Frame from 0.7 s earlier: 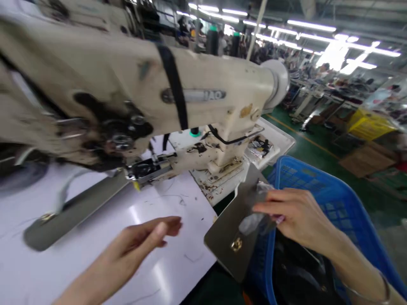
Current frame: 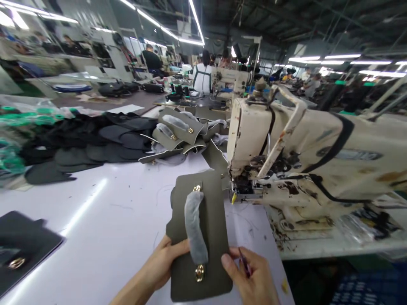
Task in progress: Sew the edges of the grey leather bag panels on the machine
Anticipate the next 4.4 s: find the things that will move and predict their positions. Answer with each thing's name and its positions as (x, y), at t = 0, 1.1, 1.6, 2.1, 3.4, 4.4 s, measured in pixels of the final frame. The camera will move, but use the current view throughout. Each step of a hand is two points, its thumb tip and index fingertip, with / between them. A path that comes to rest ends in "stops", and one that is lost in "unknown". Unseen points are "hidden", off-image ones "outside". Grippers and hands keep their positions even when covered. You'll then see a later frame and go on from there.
grey leather bag panel with wrapped handle: (199, 235) (215, 167) (216, 165) (215, 163) (200, 172) (196, 206)
pink thread snips: (245, 265) (247, 203) (245, 203) (240, 205) (241, 204) (252, 205)
left hand: (199, 240)/(197, 235) (214, 176)/(215, 169) (214, 173)/(215, 168) (214, 170)/(213, 165) (204, 182)/(196, 175) (213, 214)/(215, 217)
right hand: (228, 254)/(226, 256) (231, 194)/(226, 205) (230, 193)/(224, 204) (227, 195)/(219, 206) (229, 191)/(226, 208) (236, 196)/(234, 208)

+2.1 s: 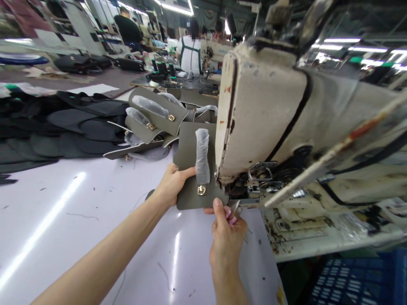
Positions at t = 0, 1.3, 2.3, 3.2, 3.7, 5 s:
grey leather bag panel with wrapped handle: (150, 195) (150, 195) (150, 195) (159, 172) (148, 173) (127, 152)
grey leather bag panel with wrapped handle: (200, 166) (175, 182) (172, 230) (143, 242) stops
pink thread snips: (233, 213) (235, 213) (248, 214) (201, 216) (201, 196) (200, 192)
left hand: (202, 171)/(200, 163) (188, 188)/(178, 177) (200, 226)/(203, 228) (163, 162)/(163, 170) (156, 170)/(148, 183) (157, 132)/(140, 147)
right hand: (218, 202)/(208, 214) (220, 197)/(216, 218) (229, 202)/(226, 217) (208, 195)/(188, 197) (208, 182)/(196, 183) (206, 175)/(197, 178)

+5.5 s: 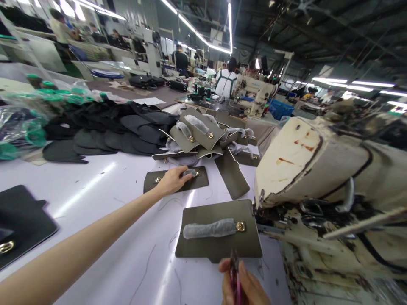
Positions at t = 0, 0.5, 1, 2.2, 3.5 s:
grey leather bag panel with wrapped handle: (176, 180) (183, 166) (196, 172) stops
grey leather bag panel with wrapped handle: (217, 231) (217, 231) (244, 246) (243, 238) (235, 232)
pink thread snips: (235, 276) (282, 294) (272, 244) (280, 242) (278, 256)
left hand: (192, 175)/(188, 177) (207, 161)/(205, 153) (247, 293)/(250, 301) (240, 249)/(246, 265) (242, 228)/(243, 202)
right hand: (241, 260)/(219, 268) (265, 275)/(259, 287) (253, 236)/(253, 250) (256, 242)/(253, 239) (255, 245)/(260, 269)

